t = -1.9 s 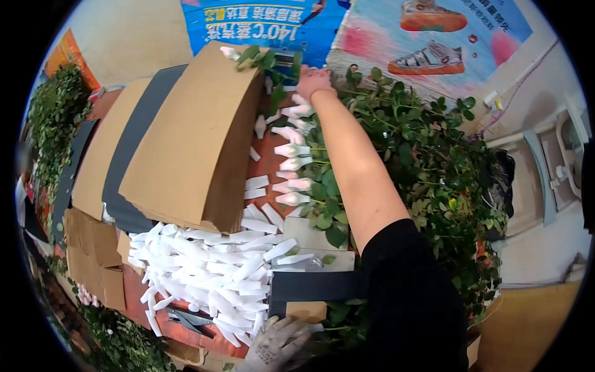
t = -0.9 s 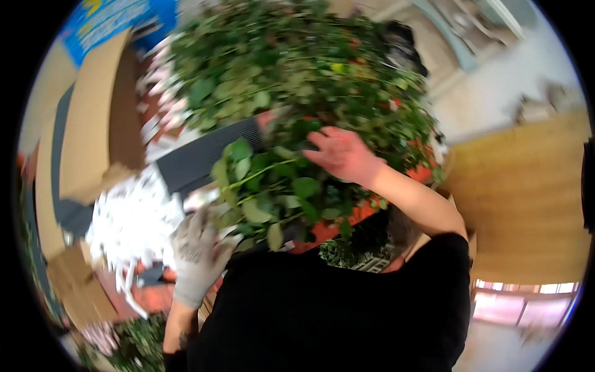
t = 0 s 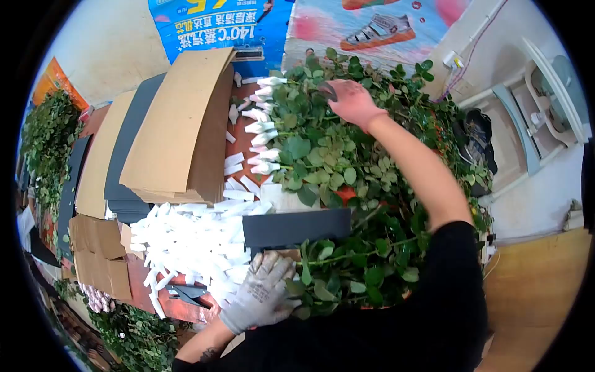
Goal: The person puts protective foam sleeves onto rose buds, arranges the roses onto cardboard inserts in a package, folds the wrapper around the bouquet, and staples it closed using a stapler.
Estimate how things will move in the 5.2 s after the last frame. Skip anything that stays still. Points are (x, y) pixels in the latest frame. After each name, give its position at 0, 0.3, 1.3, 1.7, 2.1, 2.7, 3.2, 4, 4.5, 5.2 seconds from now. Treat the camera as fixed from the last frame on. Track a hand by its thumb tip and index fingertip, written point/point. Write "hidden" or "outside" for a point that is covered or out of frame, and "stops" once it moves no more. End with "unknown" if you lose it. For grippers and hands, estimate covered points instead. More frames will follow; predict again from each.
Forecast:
leafy rose with sleeved bud: hidden (313, 90) (317, 118) (369, 96) hidden hidden hidden hidden hidden hidden
white foam sleeve: hidden hidden hidden hidden hidden (275, 311) (257, 304) hidden hidden hidden
white foam sleeve: hidden hidden hidden hidden hidden (275, 294) (275, 294) (272, 292) (271, 292) (266, 309)
left hand: (295, 306)/(291, 269) (296, 305)/(295, 273) (294, 306)/(292, 271) (295, 311)/(291, 275) (291, 302)/(293, 269) (264, 311)/(259, 302) (236, 303)/(234, 300) (270, 296)/(261, 296) (262, 297)/(254, 296) (269, 314)/(266, 300)
right hand: (330, 99)/(327, 86) (314, 92)/(315, 88) (302, 122)/(299, 116) (365, 105)/(355, 91) (320, 210)/(309, 184) (304, 313)/(296, 295) (307, 308)/(297, 296) (307, 308)/(293, 299) (301, 309)/(287, 300) (302, 298)/(289, 289)

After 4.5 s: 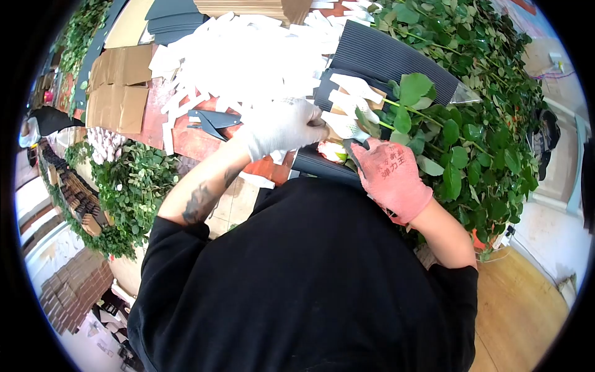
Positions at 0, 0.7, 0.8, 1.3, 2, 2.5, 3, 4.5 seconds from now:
pink rose with leafy stem: (442, 126) (442, 126) (442, 126) (442, 126) (442, 126) (442, 126) (451, 135) (439, 119)
white foam sleeve: (350, 103) (350, 103) (350, 103) (350, 103) (350, 116) hidden hidden hidden
left hand: (321, 134)/(309, 130) (331, 152)/(336, 131) (324, 136)/(328, 115) (275, 110)/(288, 89) (334, 117)/(338, 97) (278, 82)/(292, 64) (342, 155)/(354, 121) (295, 86)/(306, 51)
right hand: (364, 167)/(355, 147) (372, 153)/(361, 135) (373, 154)/(361, 134) (376, 151)/(366, 134) (380, 137)/(370, 119) (382, 137)/(375, 120) (381, 120)/(379, 94) (378, 123)/(375, 97)

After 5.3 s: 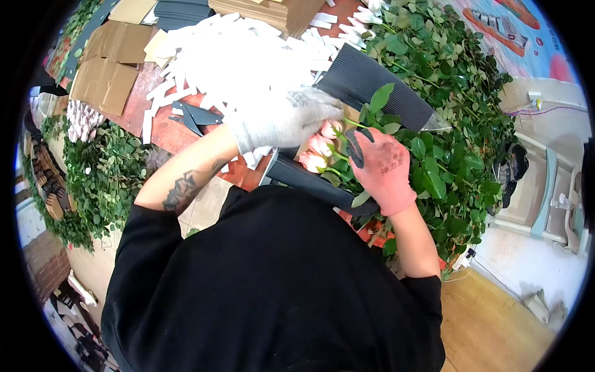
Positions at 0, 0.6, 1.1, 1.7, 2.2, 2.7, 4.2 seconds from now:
pink rose with leafy stem: (418, 158) (424, 159) (449, 167) (446, 176) (470, 207) (544, 234) (424, 155)
left hand: (324, 122)/(340, 112) (342, 122)/(360, 112) (361, 146)/(388, 127) (379, 129)/(373, 121) (340, 182)/(363, 150) (341, 185)/(357, 144) (320, 184)/(334, 160)
right hand: (355, 155)/(356, 133) (352, 155)/(359, 130) (364, 159)/(379, 131) (395, 165)/(402, 143) (444, 189)/(456, 169) unknown

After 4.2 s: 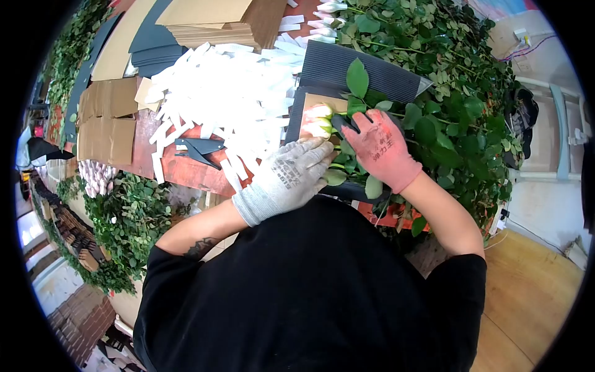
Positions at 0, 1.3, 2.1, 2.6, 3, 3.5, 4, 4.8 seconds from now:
leafy rose stem: hidden hidden hidden hidden hidden (397, 42) (534, 29) hidden
left hand: (323, 182)/(330, 155) (323, 167)/(333, 139) (312, 149)/(316, 134) (293, 159)/(291, 154) (329, 143)/(335, 102) (339, 156)/(343, 107) (339, 157)/(346, 111) (338, 153)/(341, 112)
right hand: (358, 138)/(345, 125) (349, 128)/(344, 105) (352, 127)/(342, 109) (349, 126)/(340, 111) (354, 126)/(344, 113) (379, 40)/(374, 35) (532, 30)/(533, 27) (390, 12)/(389, 11)

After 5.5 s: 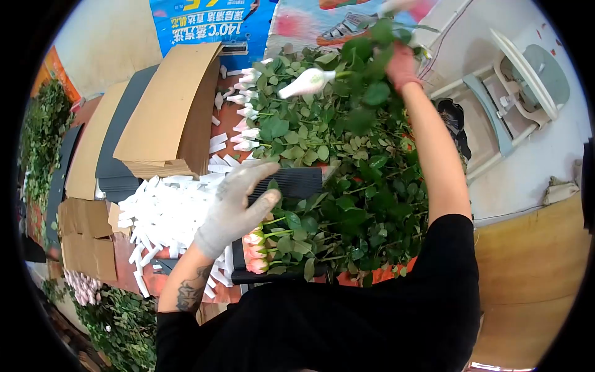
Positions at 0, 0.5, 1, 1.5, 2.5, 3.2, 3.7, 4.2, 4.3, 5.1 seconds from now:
long-stemmed pale pink rose: (386, 60) (448, 57) (413, 96) (500, 132) hidden hidden hidden hidden hidden hidden
pink rose with leafy stem: hidden hidden hidden hidden (334, 41) (440, 43) (354, 144) (339, 156) (348, 156) (334, 193)
white foam sleeve: hidden hidden hidden hidden (254, 36) (257, 78) (265, 135) (236, 170) (202, 169) hidden
leafy rose with sleeved bud: (358, 79) (297, 112) (302, 121) (308, 128) hidden hidden hidden hidden hidden hidden
left hand: (276, 197)/(270, 164) (244, 139)/(237, 123) (254, 145)/(253, 131) (251, 135)/(248, 131) (248, 128)/(257, 116) (179, 136)/(197, 128) (229, 135)/(237, 110) (208, 167)/(218, 155) (165, 172)/(176, 164) (277, 262)/(262, 229)
right hand: (373, 49)/(381, 40) (491, 35)/(490, 33) (425, 94)/(432, 79) (566, 130)/(566, 132) (328, 43)/(324, 33) (490, 9)/(488, 5) (327, 152)/(312, 131) (294, 173)/(281, 144) (313, 163)/(298, 147) (277, 212)/(262, 202)

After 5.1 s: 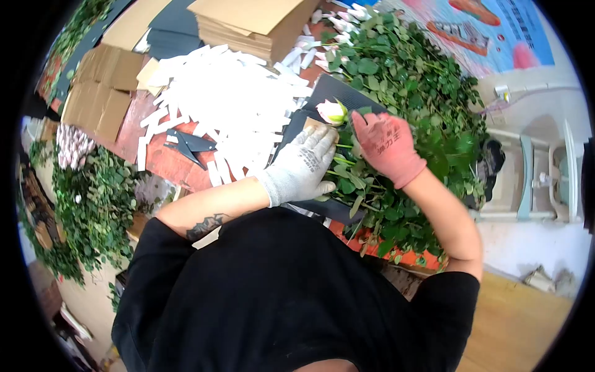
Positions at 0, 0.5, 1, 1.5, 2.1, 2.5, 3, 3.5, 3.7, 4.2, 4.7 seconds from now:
pink rose with leafy stem: (409, 149) (423, 142) (568, 202) (412, 151) (386, 159) (399, 155) (399, 155) (416, 166) (397, 171) (408, 155) (392, 147)
left hand: (332, 183)/(334, 143) (329, 182)/(331, 147) (329, 182)/(333, 149) (330, 182)/(332, 149) (333, 183)/(343, 145) (333, 183)/(345, 143) (334, 182)/(346, 143) (332, 181)/(345, 144) (333, 181)/(345, 144) (318, 140)/(327, 126) (322, 154)/(329, 142)
right hand: (364, 134)/(356, 116) (392, 125)/(396, 106) unknown

